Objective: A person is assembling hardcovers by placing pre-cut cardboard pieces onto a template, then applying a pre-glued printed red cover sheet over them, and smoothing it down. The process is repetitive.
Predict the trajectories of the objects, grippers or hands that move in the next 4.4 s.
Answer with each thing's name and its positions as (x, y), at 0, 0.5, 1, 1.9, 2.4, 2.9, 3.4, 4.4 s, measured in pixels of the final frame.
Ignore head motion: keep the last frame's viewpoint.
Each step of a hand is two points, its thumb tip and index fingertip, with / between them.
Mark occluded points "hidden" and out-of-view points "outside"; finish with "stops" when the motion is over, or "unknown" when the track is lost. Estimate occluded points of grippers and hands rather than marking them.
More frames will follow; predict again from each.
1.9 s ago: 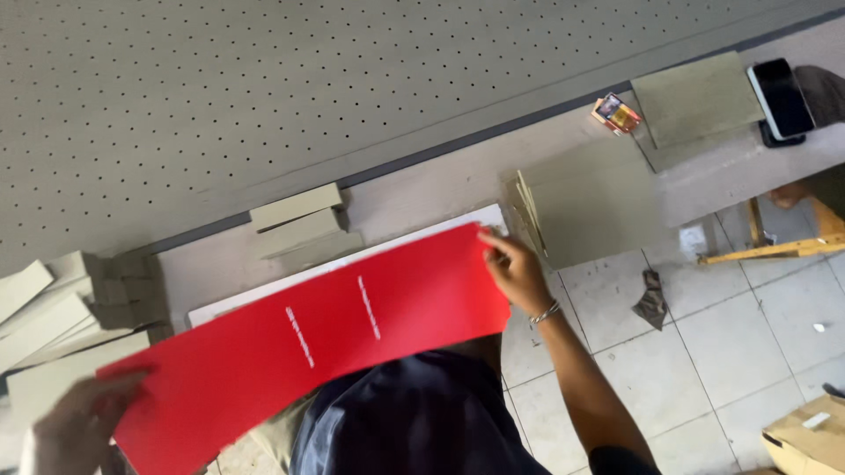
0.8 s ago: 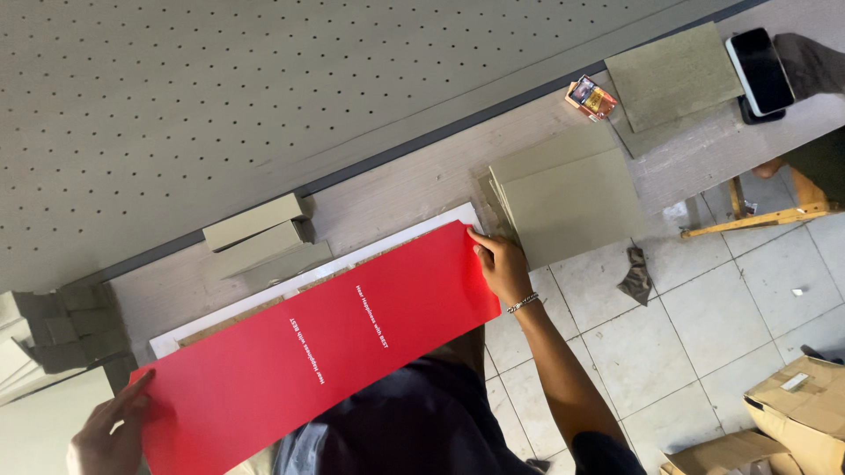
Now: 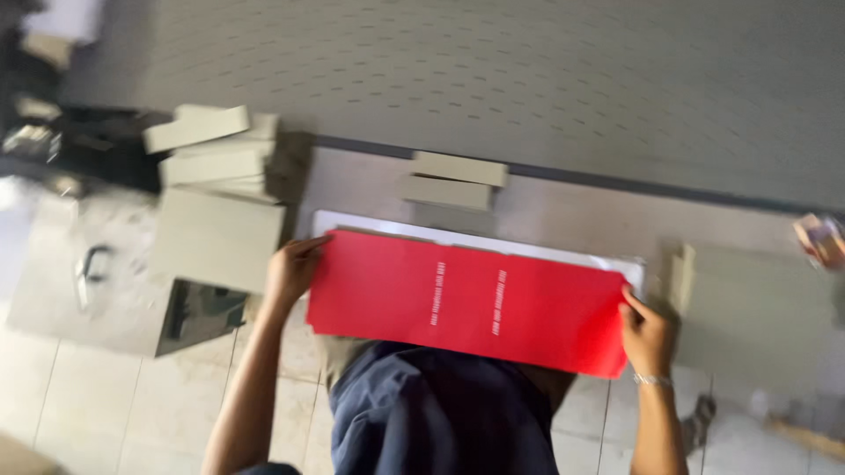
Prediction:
red cover sheet with white back: (469, 300) (475, 297) (477, 295) (465, 282) (463, 286) (467, 288) (466, 287) (653, 82)
left hand: (315, 254)/(328, 238) (316, 251)/(335, 235) (316, 249)/(336, 233) (328, 245)/(334, 231) (553, 317)/(554, 275) (409, 254)/(388, 219) (451, 325)/(471, 316) (501, 17)/(463, 27)
right hand: (624, 307)/(626, 289) (629, 302)/(631, 286) (631, 303)/(631, 287) (408, 277)/(425, 241) (574, 279)/(620, 255) (573, 284)/(618, 264) (491, 327)/(473, 311) outside

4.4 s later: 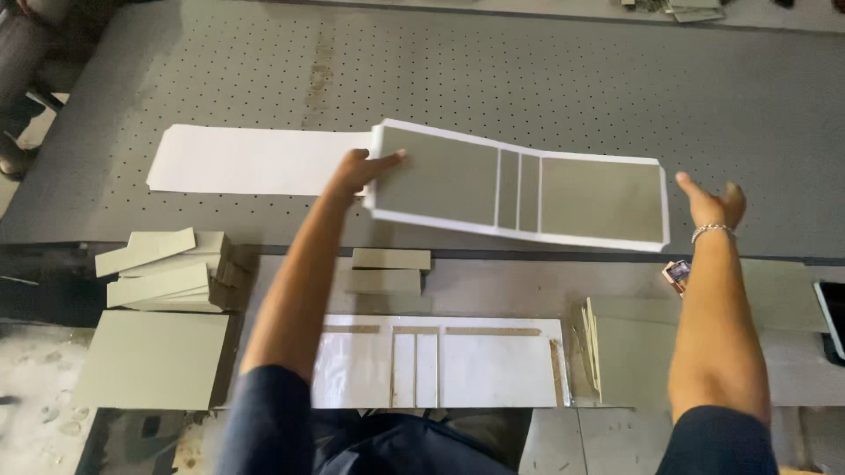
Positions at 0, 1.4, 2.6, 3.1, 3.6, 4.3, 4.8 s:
red cover sheet with white back: (518, 187) (693, 170) (693, 170) hidden hidden hidden hidden
large grey cardboard panel: (640, 354) (653, 364) (497, 377) (504, 374) (499, 374) (494, 375) (492, 375)
large grey cardboard panel: (152, 359) (152, 359) (152, 359) (154, 361) (283, 387) (318, 376) (323, 373)
left hand: (403, 154)/(379, 161) (348, 368)/(339, 354) (230, 376)/(218, 358) (173, 421)/(179, 376) (314, 430)/(332, 400) (342, 426)/(364, 400) (360, 426)/(369, 396)
right hand: (683, 175)/(733, 185) (651, 416)/(645, 368) (494, 416)/(462, 389) (488, 420)/(467, 389) (483, 421)/(462, 388) (481, 423)/(458, 389) (457, 426)/(457, 386)

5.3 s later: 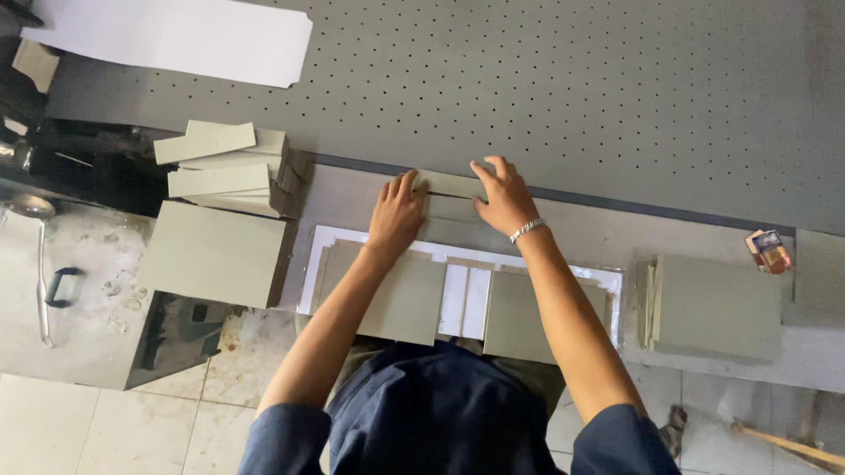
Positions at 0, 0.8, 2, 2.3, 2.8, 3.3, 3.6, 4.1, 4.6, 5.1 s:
red cover sheet with white back: (174, 37) (174, 37) (174, 37) (174, 37) (174, 37) (174, 37) (519, 25) (546, 182) (538, 256) (453, 311)
narrow grey cardboard strip: (446, 207) (435, 213) (450, 303) (453, 306) (452, 303) (449, 301) (448, 303) (452, 312) (452, 312) hidden
narrow grey cardboard strip: (452, 185) (491, 183) (475, 308) (476, 311) (473, 311) (467, 315) (467, 315) (467, 315) (467, 315) hidden
left hand: (419, 218)/(424, 188) (408, 245)/(417, 210) (455, 325)/(464, 286) (459, 326)/(465, 287) (456, 306)/(462, 281) (449, 309)/(453, 275) (449, 307)/(452, 275) (467, 180)/(489, 164) (343, 202)/(331, 162) (294, 275)/(314, 261)
right hand: (478, 201)/(472, 167) (504, 210)/(507, 198) (469, 315)/(484, 274) (472, 318)/(483, 276) (473, 310)/(485, 269) (547, 152)/(576, 107) (558, 160)/(576, 117) (598, 265)/(590, 269) (768, 294)/(780, 291) (610, 319)/(604, 307)

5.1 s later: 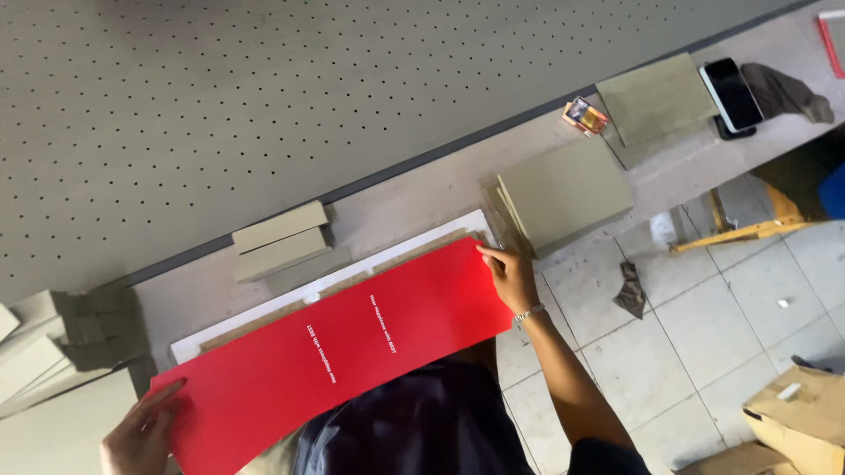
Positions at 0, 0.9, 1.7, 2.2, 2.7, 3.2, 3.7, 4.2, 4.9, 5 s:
red cover sheet with white back: (343, 342) (352, 329) (316, 364) (323, 354) (307, 341) (335, 331) (336, 338) (335, 334) (380, 112) (400, 86)
large grey cardboard panel: hidden hidden hidden hidden hidden hidden hidden hidden (269, 148) (313, 104)
narrow grey cardboard strip: hidden hidden hidden hidden hidden hidden hidden hidden (368, 116) (395, 85)
narrow grey cardboard strip: hidden hidden hidden hidden hidden hidden hidden hidden (402, 107) (420, 81)
left hand: (166, 413)/(179, 387) (172, 394)/(175, 371) (197, 392)/(204, 359) (202, 381)/(212, 352) (212, 379)/(200, 354) (419, 301)/(395, 268) (366, 381)/(349, 336) (321, 377)/(334, 339) (222, 127)/(213, 142) (269, 116)/(216, 115)
right hand: (486, 256)/(478, 246) (487, 247)/(478, 239) (495, 247)/(490, 237) (492, 240)/(490, 235) (267, 396)/(243, 354) (430, 260)/(441, 219) (404, 355)/(377, 310) (432, 301)/(389, 308) (530, 26)/(582, 5) (532, 39)/(575, 24)

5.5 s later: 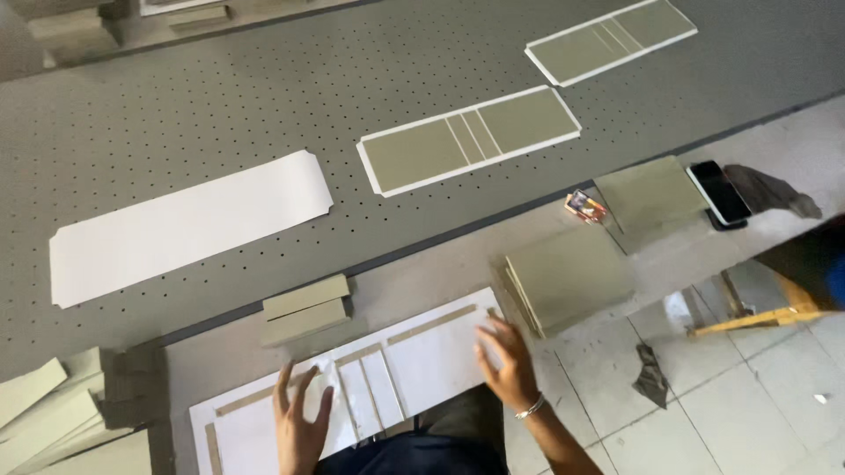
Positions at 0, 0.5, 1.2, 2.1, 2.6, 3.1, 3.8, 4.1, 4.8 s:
large grey cardboard panel: (570, 278) (572, 278) (504, 337) (457, 368) (455, 365) (455, 358) (463, 343) (461, 349) (457, 358)
large grey cardboard panel: (106, 459) (106, 459) (106, 459) (106, 459) (106, 459) (106, 459) outside outside (263, 474)
left hand: (329, 392)/(317, 370) (308, 419)/(293, 404) (302, 431)/(278, 417) (303, 441)/(289, 419) (295, 443)/(283, 422) (286, 451)/(277, 429) outside outside outside/(331, 458)
right hand: (478, 345)/(477, 328) (538, 336)/(542, 315) (527, 364)/(499, 360) (476, 397)/(437, 396) (467, 398)/(434, 392) (466, 396)/(435, 388) (470, 407)/(452, 346) (470, 410)/(460, 347) (466, 415)/(466, 352)

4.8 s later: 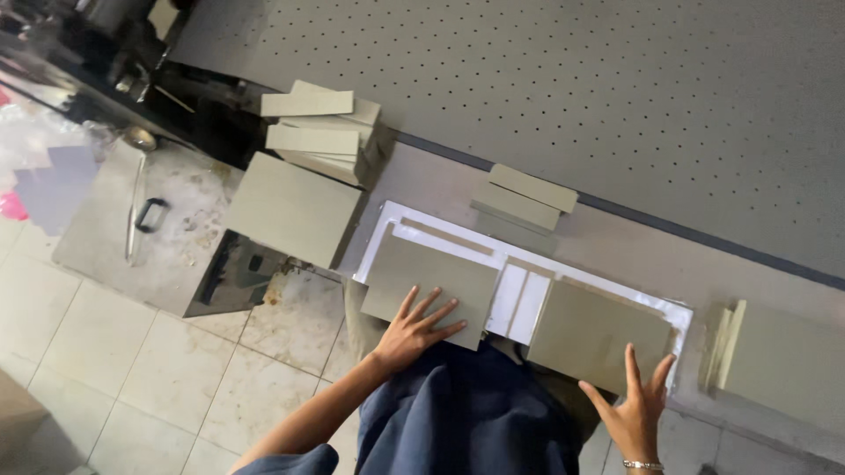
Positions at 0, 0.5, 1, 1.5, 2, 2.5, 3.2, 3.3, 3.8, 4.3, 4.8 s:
large grey cardboard panel: (430, 292) (438, 281) stops
narrow grey cardboard strip: (516, 206) (516, 206) (516, 206) (516, 206) (520, 209) (517, 208) (504, 288) (503, 302) stops
narrow grey cardboard strip: (533, 187) (533, 187) (533, 187) (533, 187) (532, 188) (541, 183) (539, 310) (532, 311) stops
left hand: (440, 331)/(465, 322) (437, 318)/(468, 312) (437, 349)/(465, 308) (472, 314)/(480, 284) (483, 215)/(498, 192) (477, 205)/(497, 184) (489, 321)/(506, 288) (492, 339)/(506, 304) (505, 330)/(512, 299) (500, 326)/(513, 288) (500, 305)/(514, 276)
right hand: (582, 388)/(630, 344) (584, 380)/(631, 345) (543, 327)/(574, 296) (539, 317)/(557, 291) (549, 215)/(560, 174) (564, 212)/(569, 189) (521, 348)/(541, 318) (513, 348)/(533, 320) (515, 339)/(529, 311) (526, 313)/(546, 281) (583, 326)/(654, 313)

